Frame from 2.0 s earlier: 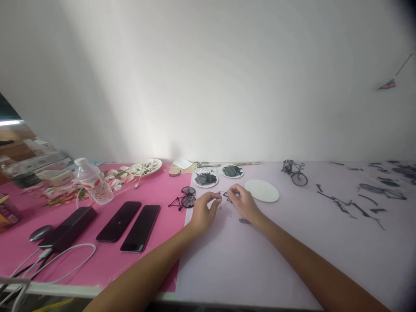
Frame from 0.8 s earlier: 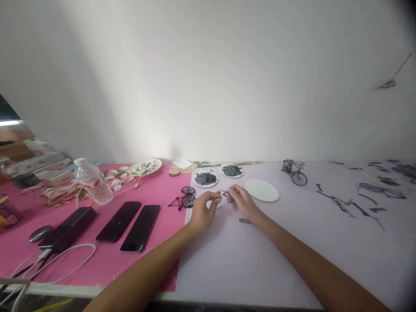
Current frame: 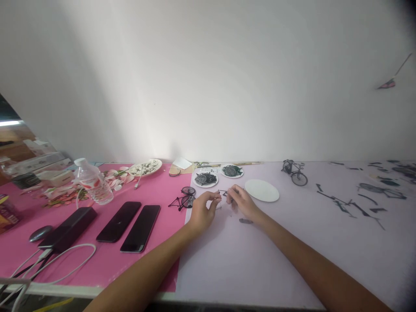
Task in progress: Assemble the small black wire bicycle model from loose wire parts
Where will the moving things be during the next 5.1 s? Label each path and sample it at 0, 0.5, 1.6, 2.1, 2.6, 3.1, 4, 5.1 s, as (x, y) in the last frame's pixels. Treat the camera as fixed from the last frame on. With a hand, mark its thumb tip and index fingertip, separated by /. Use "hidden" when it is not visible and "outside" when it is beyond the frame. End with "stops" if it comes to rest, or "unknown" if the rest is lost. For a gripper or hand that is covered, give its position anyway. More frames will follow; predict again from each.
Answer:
left hand: (219, 199)/(221, 198) (220, 199)/(222, 198) (219, 200)/(221, 199) (219, 200)/(221, 199) (218, 198)/(219, 195) (219, 196)/(219, 195) (198, 191)/(190, 199) (175, 206)/(177, 207)
right hand: (229, 188)/(231, 196) (230, 188)/(230, 195) (228, 190)/(229, 195) (229, 188)/(230, 202) (227, 189)/(224, 197) (221, 198)/(220, 198) (221, 199)/(221, 200) (220, 202)/(219, 203)

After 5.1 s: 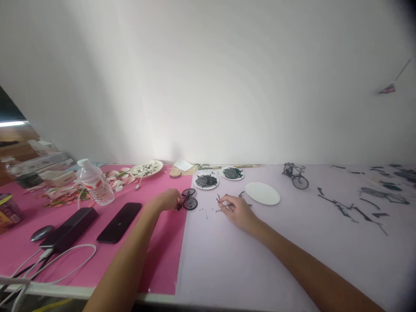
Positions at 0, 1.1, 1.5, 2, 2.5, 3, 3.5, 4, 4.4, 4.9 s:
black wire bicycle frame with one wheel: (183, 198) (210, 189) stops
left hand: (175, 208)/(178, 209) (216, 197)/(212, 194) (216, 198)/(212, 195) (218, 199)/(214, 195) stops

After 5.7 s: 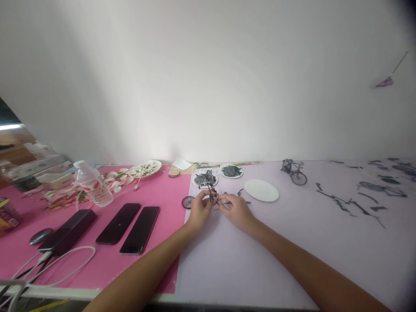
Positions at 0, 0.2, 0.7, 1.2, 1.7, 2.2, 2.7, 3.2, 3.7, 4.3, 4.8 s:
right hand: (220, 203)/(217, 201) (220, 203)/(217, 201) (223, 197)/(221, 200) (223, 196)/(222, 199) (223, 197)/(222, 199) (221, 198)/(221, 199) (225, 196)/(223, 193) (225, 193)/(224, 193) (225, 197)/(224, 190) (225, 194)/(221, 193) (225, 199)/(226, 200)

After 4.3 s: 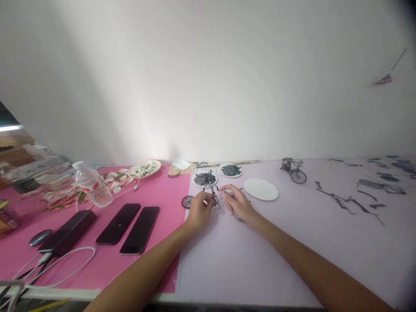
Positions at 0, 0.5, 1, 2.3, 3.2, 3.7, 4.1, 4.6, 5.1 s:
right hand: (224, 193)/(221, 192) (225, 198)/(226, 199) (223, 197)/(225, 200) stops

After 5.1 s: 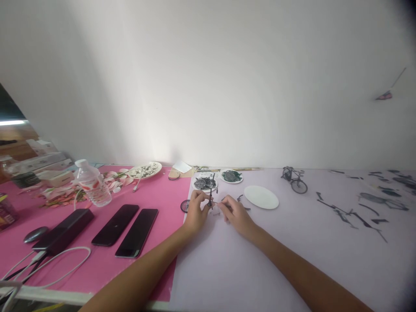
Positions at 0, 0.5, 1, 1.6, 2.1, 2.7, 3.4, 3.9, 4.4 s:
right hand: (220, 204)/(224, 209) (219, 204)/(220, 208) (222, 201)/(223, 211) (223, 198)/(224, 199) (225, 199)/(226, 200) (224, 199)/(225, 200) (225, 200)/(225, 199) (226, 197)/(229, 207) (226, 198)/(227, 201)

